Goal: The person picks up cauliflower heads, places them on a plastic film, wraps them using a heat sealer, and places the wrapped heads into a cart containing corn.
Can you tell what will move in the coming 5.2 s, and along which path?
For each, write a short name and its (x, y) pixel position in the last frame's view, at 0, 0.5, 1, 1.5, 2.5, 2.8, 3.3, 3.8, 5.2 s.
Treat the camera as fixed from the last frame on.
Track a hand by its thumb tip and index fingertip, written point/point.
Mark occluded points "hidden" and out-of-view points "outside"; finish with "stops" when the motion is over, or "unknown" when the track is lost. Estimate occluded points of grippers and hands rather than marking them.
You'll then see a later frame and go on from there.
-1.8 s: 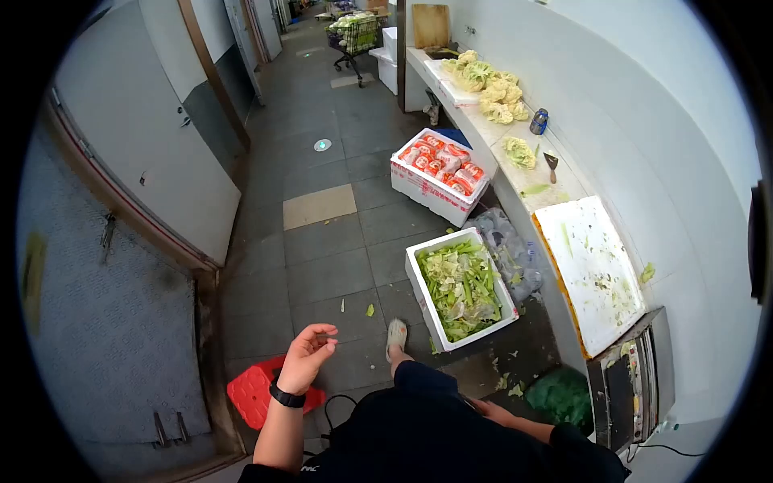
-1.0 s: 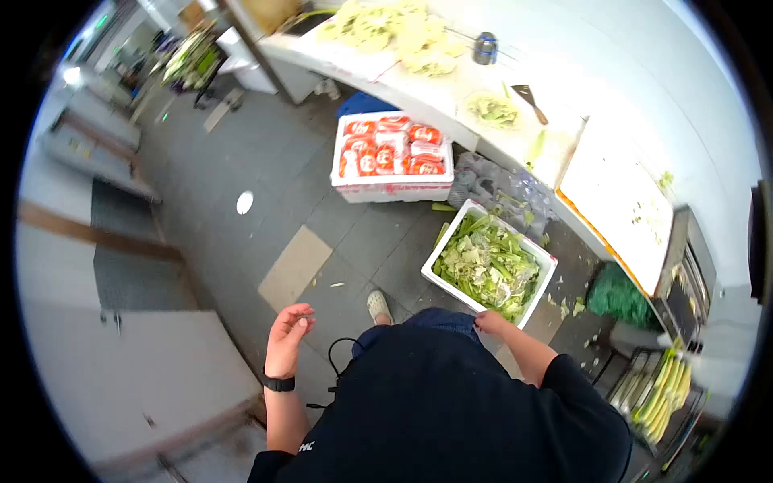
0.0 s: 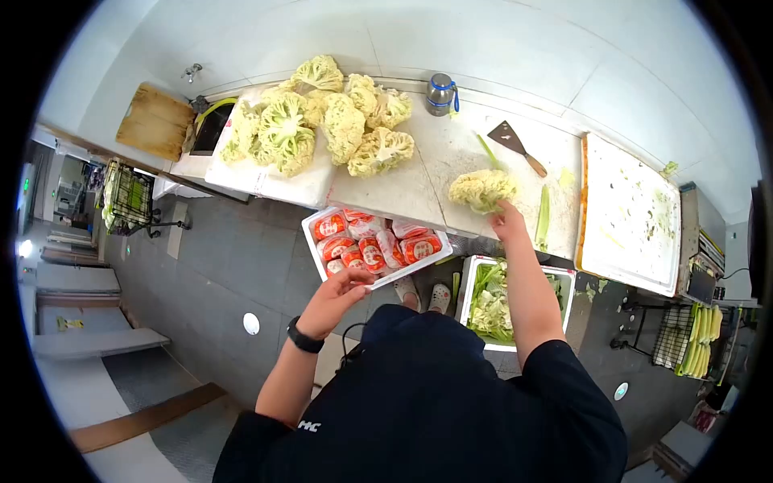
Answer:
cauliflower head: (482, 190) (500, 183) (616, 174) stops
cauliflower head: (342, 127) (342, 127) (342, 127) (342, 127) (342, 127) (342, 118) (338, 133) (505, 146) (647, 186)
left hand: (368, 281)/(375, 270) (398, 206)/(406, 199) (451, 190)/(454, 185) (459, 169)/(461, 166) (328, 132)/(320, 138) (322, 124)/(321, 131) (296, 125)/(327, 108) (457, 82)/(505, 101) (445, 150)/(453, 160)
right hand: (500, 199)/(499, 197) (505, 195)/(501, 192) (625, 187)/(624, 187) (621, 172)/(622, 179) (360, 119)/(371, 110) (337, 119)/(361, 113) (349, 149)/(356, 86) (551, 157)/(527, 140) (656, 185)/(653, 186)

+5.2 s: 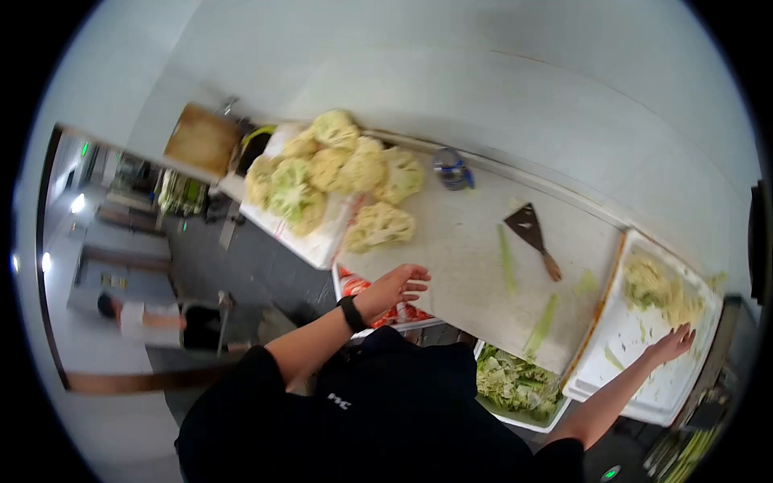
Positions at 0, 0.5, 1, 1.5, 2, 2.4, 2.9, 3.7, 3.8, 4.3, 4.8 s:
cauliflower head: (379, 227) (379, 227) (396, 237) (469, 280) (660, 357) (633, 335) stops
cauliflower head: (291, 188) (291, 188) (291, 188) (291, 188) (291, 188) (291, 188) (291, 188) (289, 184) (289, 184) (306, 172) (576, 296)
left hand: (410, 265)/(425, 270) (332, 227)/(340, 232) (371, 240)/(368, 228) (425, 326)/(436, 283) (460, 340)/(476, 316) (453, 345)/(470, 323) (362, 281)/(369, 267) (263, 190)/(242, 172) (263, 189)/(240, 173) (241, 174)/(235, 172) (223, 192)/(239, 183)
right hand: (685, 319)/(684, 316) (400, 207)/(423, 196) (394, 251)/(415, 241) (483, 291)/(495, 272) (655, 357)/(665, 351) (622, 315)/(632, 312) (464, 248)/(470, 235) (283, 184)/(294, 182) (282, 189)/(293, 183) (308, 169)/(314, 163) (581, 315)/(604, 300)

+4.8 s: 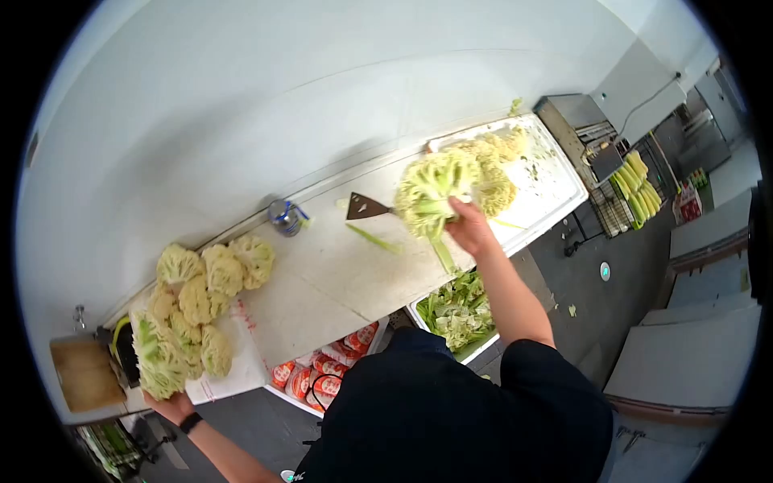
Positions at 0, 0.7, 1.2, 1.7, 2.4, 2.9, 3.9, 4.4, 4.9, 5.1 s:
cauliflower head: (436, 192) (537, 164) (527, 177) stops
cauliflower head: (158, 353) (312, 247) (408, 212) (505, 200) (586, 171) (564, 176) (561, 187) stops
left hand: (143, 383)/(147, 366) (288, 262)/(301, 237) (366, 210)/(388, 197) (506, 186)/(483, 169) (441, 239)/(420, 225) (424, 257)/(401, 243) (264, 360)/(261, 355) (261, 407)/(258, 401) (236, 291)/(212, 270) (245, 290)/(218, 268)
right hand: (450, 192)/(453, 179) (533, 182)/(537, 167) (520, 187)/(524, 177) (536, 212)/(502, 201) (592, 172)/(597, 167) (568, 176)/(578, 163) (314, 287)/(307, 273) (249, 251)/(257, 251) (260, 258)/(271, 259) (259, 256)/(265, 255)

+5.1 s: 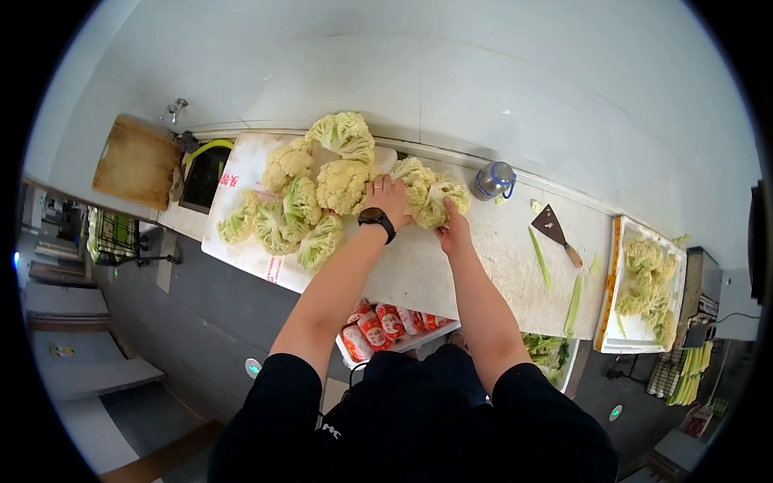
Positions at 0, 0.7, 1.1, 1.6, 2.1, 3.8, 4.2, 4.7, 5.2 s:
cauliflower head: (442, 202) (570, 301) (650, 340) (635, 323) (635, 333) stops
cauliflower head: (411, 184) (420, 187) (433, 198) (425, 201) (526, 276) (655, 346) stops
cauliflower head: (320, 242) (320, 242) (320, 242) (320, 242) (320, 242) (320, 242) (320, 242) (330, 242) (418, 278)
left hand: (411, 215)/(398, 174) (411, 206)/(411, 174) (430, 200)/(418, 186) (408, 197)/(402, 183) (535, 267)/(542, 265) (506, 299)/(504, 293) (321, 277)/(314, 274) (318, 241)/(316, 242) (405, 317)/(410, 304)
right hand: (447, 195)/(444, 197) (589, 315)/(577, 302) (656, 341)/(658, 344) (630, 335)/(655, 333) (584, 302)/(592, 277) (646, 355)/(643, 346) (570, 347)/(563, 350) (373, 283)/(375, 273) (429, 279)/(416, 263)

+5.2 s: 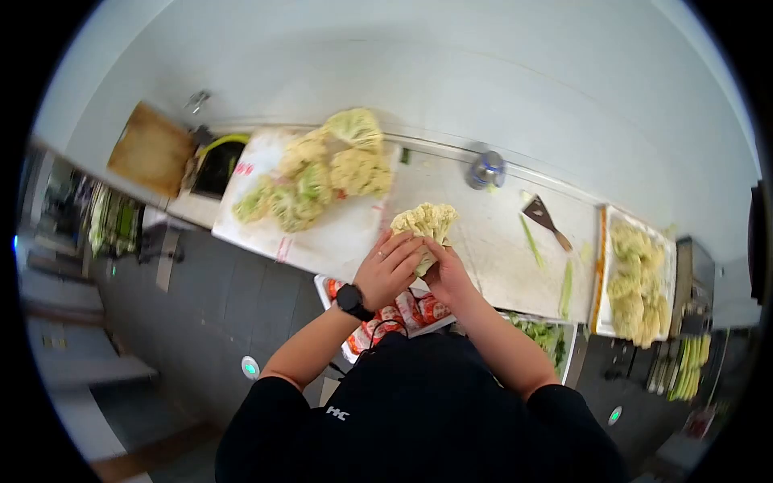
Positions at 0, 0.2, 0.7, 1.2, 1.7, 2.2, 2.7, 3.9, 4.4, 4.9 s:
cauliflower head: (423, 232) (487, 245) (600, 283) (669, 296) (648, 280) hidden hidden hidden hidden hidden
large cauliflower head: (360, 173) (360, 173) (360, 173) (360, 173) (360, 173) (360, 173) (362, 171) (339, 186) (255, 335) (261, 305)
green-stemmed cauliflower head: (313, 185) (313, 185) (313, 185) (313, 185) (313, 185) (313, 185) (313, 185) (313, 185) (317, 186) (334, 190)
left hand: (411, 267)/(417, 251) (470, 262)/(457, 218) (588, 303)/(600, 266) (589, 304)/(603, 268) (519, 290)/(527, 259) (359, 215)/(344, 212) (344, 167)/(349, 173) (312, 198)/(329, 183) (236, 360)/(248, 332) (235, 328)/(251, 301)
right hand: (432, 234)/(420, 226) (495, 252)/(487, 234) (607, 299)/(591, 287) (664, 299)/(672, 297) (650, 295)/(658, 278) (590, 287)/(592, 275) (432, 240)/(428, 225) (413, 205)/(416, 196) (309, 173)/(322, 174) (337, 188)/(338, 183)

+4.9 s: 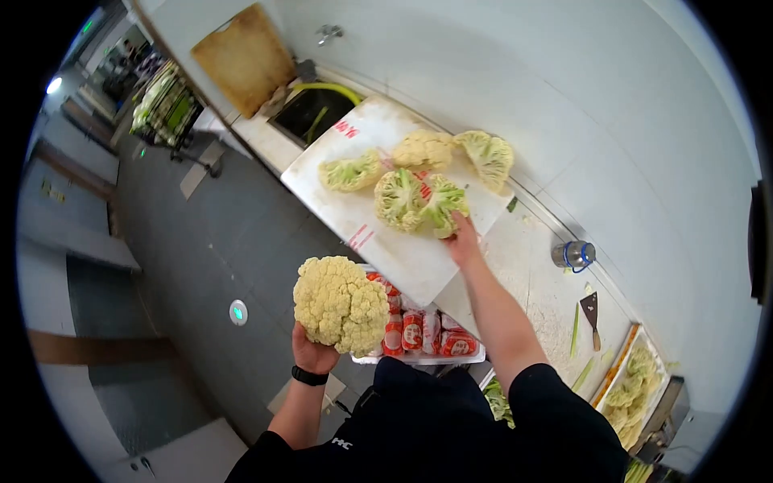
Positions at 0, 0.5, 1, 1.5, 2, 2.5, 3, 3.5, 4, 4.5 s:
large cauliflower head: (341, 304) (352, 247) (369, 215) (461, 299) outside outside outside outside (665, 428) (649, 403)
green-stemmed cauliflower head: (443, 205) (434, 203) (436, 196) (544, 296) outside outside outside outside outside (655, 469)
green-stemmed cauliflower head: (401, 199) (401, 199) (406, 200) (509, 274) outside outside outside outside (649, 479) (654, 459)
left hand: (297, 317)/(323, 290) (314, 245)/(343, 229) (332, 214)/(357, 204) (413, 279)/(449, 273) outside outside outside unknown
right hand: (452, 208)/(451, 202) (445, 206)/(447, 197) (448, 199)/(432, 194) (560, 319)/(543, 290) outside outside outside outside outside/(652, 480) (655, 472)/(657, 459)

